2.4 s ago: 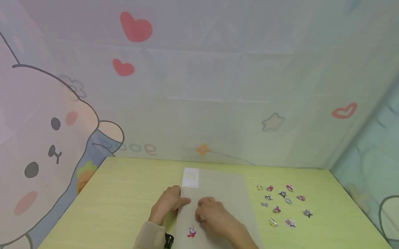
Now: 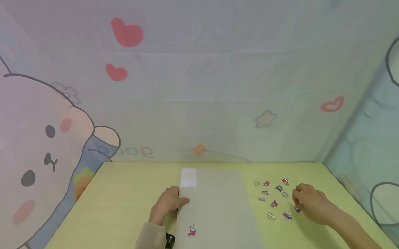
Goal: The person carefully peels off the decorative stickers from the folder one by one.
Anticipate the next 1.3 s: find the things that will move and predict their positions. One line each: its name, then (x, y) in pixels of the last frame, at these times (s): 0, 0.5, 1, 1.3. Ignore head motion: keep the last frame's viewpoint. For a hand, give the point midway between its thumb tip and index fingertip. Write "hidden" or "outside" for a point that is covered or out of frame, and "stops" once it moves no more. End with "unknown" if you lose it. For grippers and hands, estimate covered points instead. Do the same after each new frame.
right hand: (294, 200) (293, 197) (291, 197) (281, 194)

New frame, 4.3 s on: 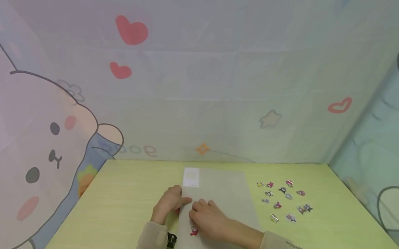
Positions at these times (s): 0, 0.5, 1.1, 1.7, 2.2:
pink and white bunny sticker: (194, 230) (199, 224) (218, 210) (252, 198) (280, 194)
right hand: (201, 215) (207, 211) (225, 200) (256, 189) (279, 188)

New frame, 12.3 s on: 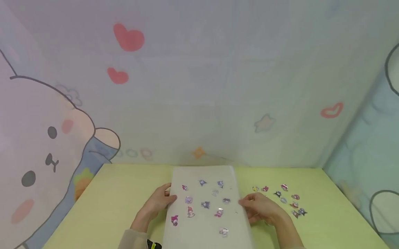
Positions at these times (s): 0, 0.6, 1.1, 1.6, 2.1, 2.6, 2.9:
right hand: (241, 197) (243, 202) (246, 194) (241, 189) (226, 187) (212, 183) (208, 178)

